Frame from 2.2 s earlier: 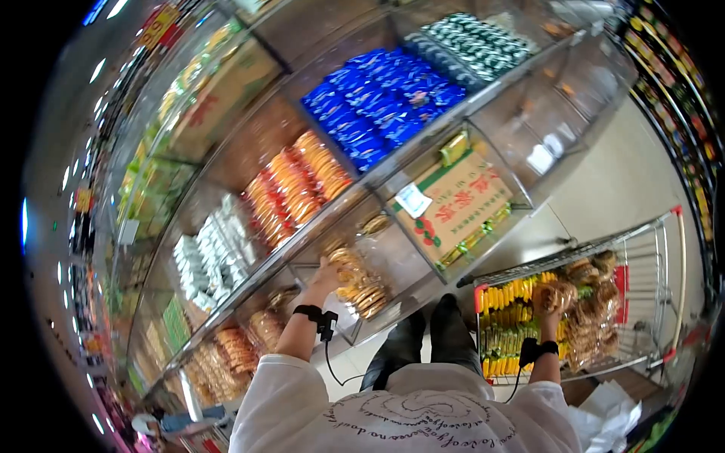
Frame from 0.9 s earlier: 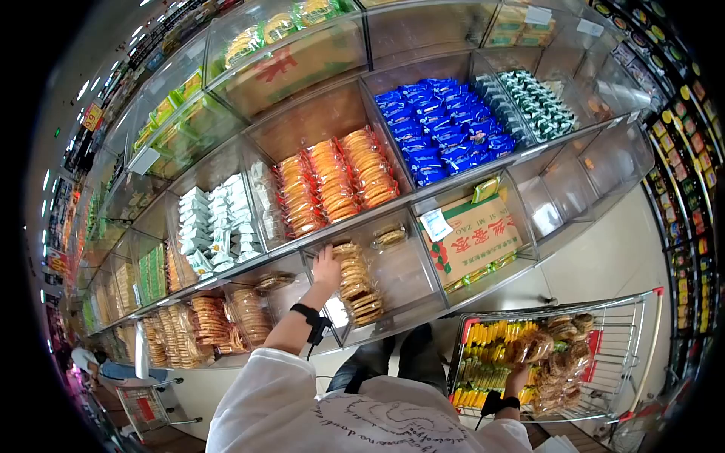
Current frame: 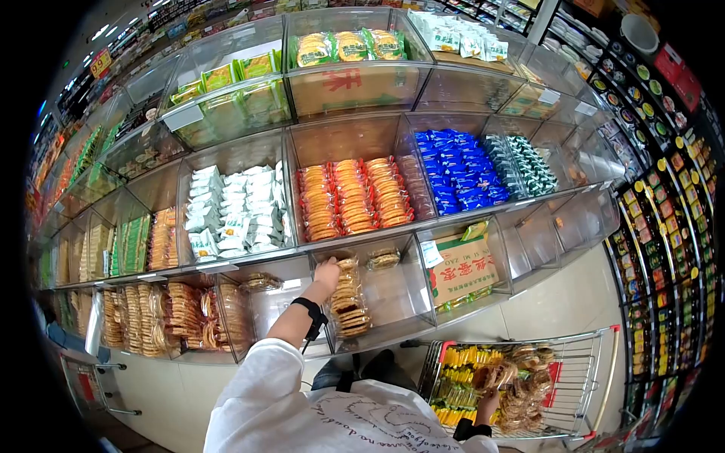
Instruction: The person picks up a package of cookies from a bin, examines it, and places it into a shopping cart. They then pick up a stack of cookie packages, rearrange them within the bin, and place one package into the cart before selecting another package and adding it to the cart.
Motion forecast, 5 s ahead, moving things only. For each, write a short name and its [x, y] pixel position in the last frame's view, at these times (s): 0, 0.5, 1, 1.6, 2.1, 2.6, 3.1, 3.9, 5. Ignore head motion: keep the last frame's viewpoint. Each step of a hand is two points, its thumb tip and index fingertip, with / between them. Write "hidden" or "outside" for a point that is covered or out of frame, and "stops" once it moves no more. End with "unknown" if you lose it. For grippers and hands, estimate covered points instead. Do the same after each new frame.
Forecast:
round oat cookie in clear wrapper: [495, 375] [494, 374] [462, 323] [391, 315] [375, 319] [335, 328] [320, 321] [328, 321] [369, 358]
round wrapped cookie with barcode: [344, 265] [342, 265] [343, 279] stops
left hand: [335, 275]/[336, 271] [334, 274]/[334, 269] [345, 298]/[345, 292] [379, 318]/[389, 317] [342, 332]/[364, 315] [286, 327]/[321, 312] [271, 318]/[290, 298] [296, 314]/[320, 309] [349, 347]/[366, 345]
right hand: [489, 386]/[488, 387] [491, 387]/[488, 390] [477, 340]/[478, 336] [434, 323]/[426, 319] [394, 346]/[391, 332] [343, 366]/[339, 356] [327, 355]/[325, 352] [362, 332]/[369, 320] [412, 325]/[403, 314]

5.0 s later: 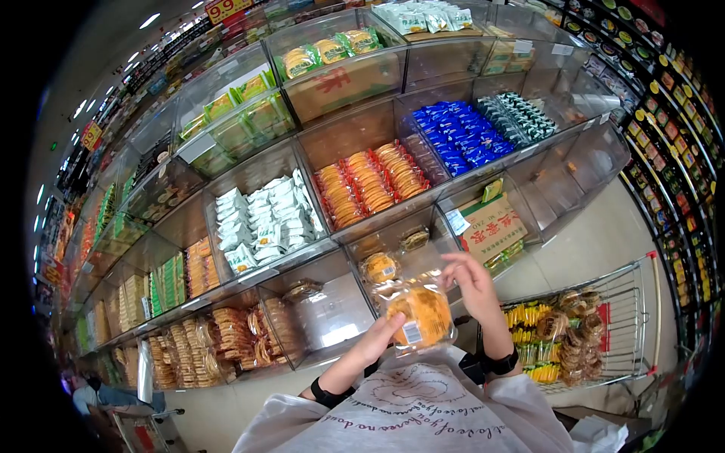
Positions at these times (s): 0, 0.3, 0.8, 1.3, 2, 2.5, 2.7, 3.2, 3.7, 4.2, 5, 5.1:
round oat cookie in clear wrapper: [418, 316] [407, 293] [471, 302] [468, 301] [474, 299] [463, 300] [462, 304] [484, 305] stops
left hand: [396, 311]/[413, 309] [393, 305]/[404, 288] [428, 305]/[448, 290] [432, 302]/[447, 301] [438, 301]/[448, 302] [433, 302]/[443, 303] [431, 306]/[442, 304] [466, 311]/[471, 311] [462, 308]/[460, 329] [463, 308]/[462, 329] [465, 321]/[467, 316] [470, 325]/[470, 316]
right hand: [450, 270]/[440, 263] [449, 292]/[440, 297] [513, 290]/[503, 299] [503, 280]/[494, 286] [511, 270]/[500, 288] [496, 271]/[486, 285] [497, 275]/[486, 289] [520, 277]/[509, 289] [516, 277]/[506, 288] [519, 283]/[507, 286] stops

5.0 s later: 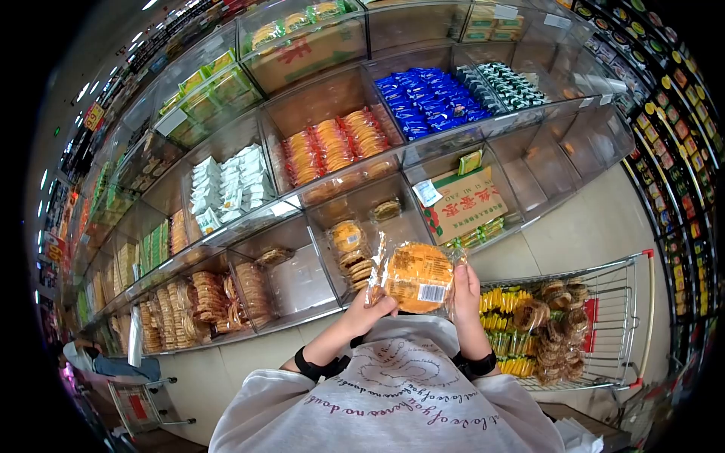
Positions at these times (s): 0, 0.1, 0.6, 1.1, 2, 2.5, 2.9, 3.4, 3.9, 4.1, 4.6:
round oat cookie in clear wrapper: [418, 277] [417, 277] [417, 275] [410, 277] [403, 277] [379, 264] [388, 259] [399, 255] [353, 277] [361, 290] [366, 252]
left hand: [390, 295]/[399, 290] [395, 300]/[401, 290] [397, 301]/[401, 292] [392, 304]/[395, 295] [383, 306]/[388, 297] [365, 290]/[370, 277] [392, 303]/[386, 295] [358, 275]/[357, 255] [321, 252]/[335, 248] [345, 258]/[352, 252] [328, 260]/[344, 256]
right hand: [458, 262]/[447, 259] [458, 261]/[447, 259] [457, 259]/[447, 258] [450, 259]/[439, 255] [440, 259]/[428, 252] [443, 257]/[441, 248] [400, 280]/[405, 247] [437, 253]/[411, 242] [379, 304]/[369, 281] [386, 281]/[378, 269] [400, 259]/[389, 251]

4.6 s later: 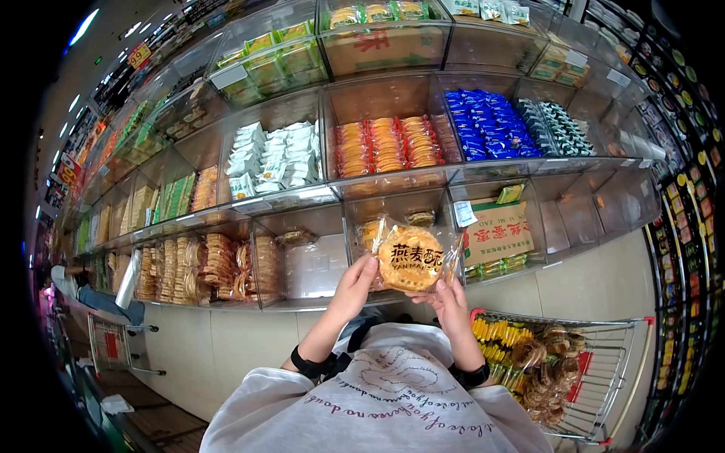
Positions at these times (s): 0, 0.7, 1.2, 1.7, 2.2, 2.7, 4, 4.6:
round oat cookie in clear wrapper: [411, 259] [418, 264] [423, 263] [417, 263] [415, 263] [403, 280] [389, 260] [378, 223]
left hand: [374, 259]/[388, 258] [381, 264]/[395, 266] [387, 258]/[402, 269] [378, 258]/[395, 267] [380, 265]/[392, 256] [367, 282]/[388, 278] [392, 261]/[386, 252] [380, 228]/[375, 216]
right hand: [443, 274]/[432, 264] [449, 281]/[440, 266] [450, 291]/[448, 266] [439, 297]/[437, 269] [430, 293]/[432, 270] [427, 293]/[428, 276] [454, 324]/[458, 315] [456, 322]/[459, 314]

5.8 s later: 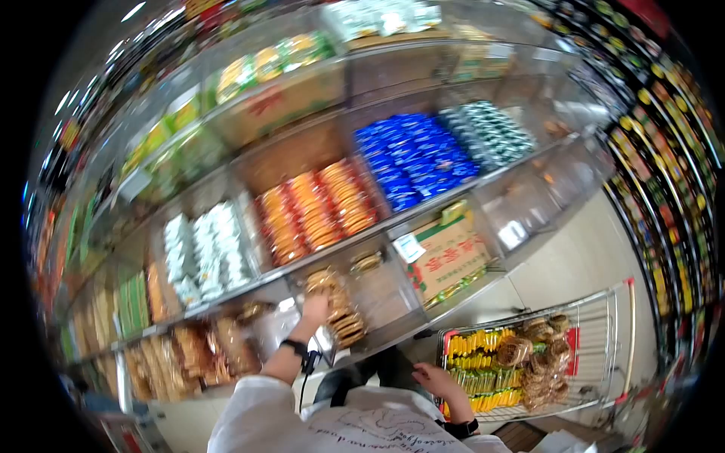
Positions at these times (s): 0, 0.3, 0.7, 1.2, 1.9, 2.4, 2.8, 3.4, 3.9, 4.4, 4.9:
round oat cookie in clear wrapper: hidden [516, 351] [516, 351] [516, 351] [516, 351] [516, 351] [518, 353] [478, 360] [441, 343] [429, 338] [412, 340]
left hand: [332, 289]/[331, 282] [395, 354]/[384, 349] [413, 388]/[397, 386] [451, 408]/[429, 410] [449, 393]/[436, 389] [423, 357]/[418, 357] [407, 360]/[402, 361] [424, 347]/[421, 347] [439, 327]/[436, 334] [410, 351]/[415, 316] [383, 350]/[388, 312]
right hand: [417, 370]/[419, 361] [431, 387]/[434, 380] [449, 414]/[449, 410] [472, 414]/[471, 409] [509, 386]/[511, 385] [540, 360]/[537, 366] [515, 358]/[527, 354] [501, 367]/[501, 364] [483, 338]/[479, 324] [464, 322]/[448, 315] [451, 322]/[432, 314]

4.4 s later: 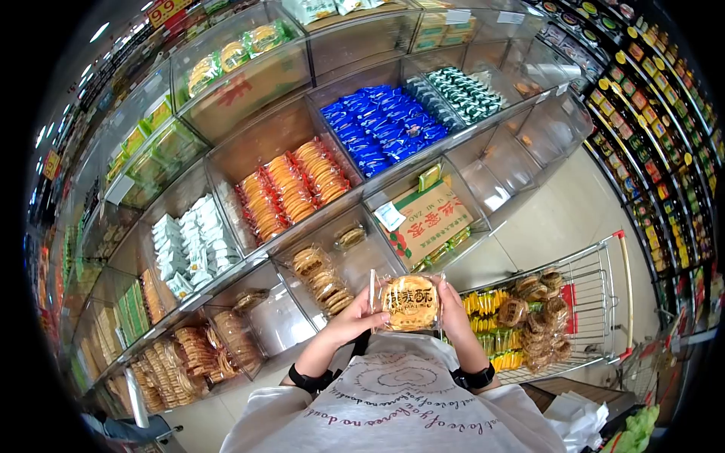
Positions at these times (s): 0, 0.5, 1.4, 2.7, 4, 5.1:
round oat cookie in clear wrapper: [410, 302] [390, 306] [366, 287] [368, 291] [367, 308] [379, 305]
left hand: [388, 315]/[389, 280] [361, 317]/[362, 280] [335, 300]/[343, 275] [346, 312]/[343, 287] [346, 307]/[328, 275] [330, 315]/[347, 302]
right hand: [440, 280]/[424, 276] [425, 280]/[405, 276] [370, 316]/[377, 286] [393, 303]/[396, 286] [389, 313]/[382, 291] [382, 322]/[377, 301]

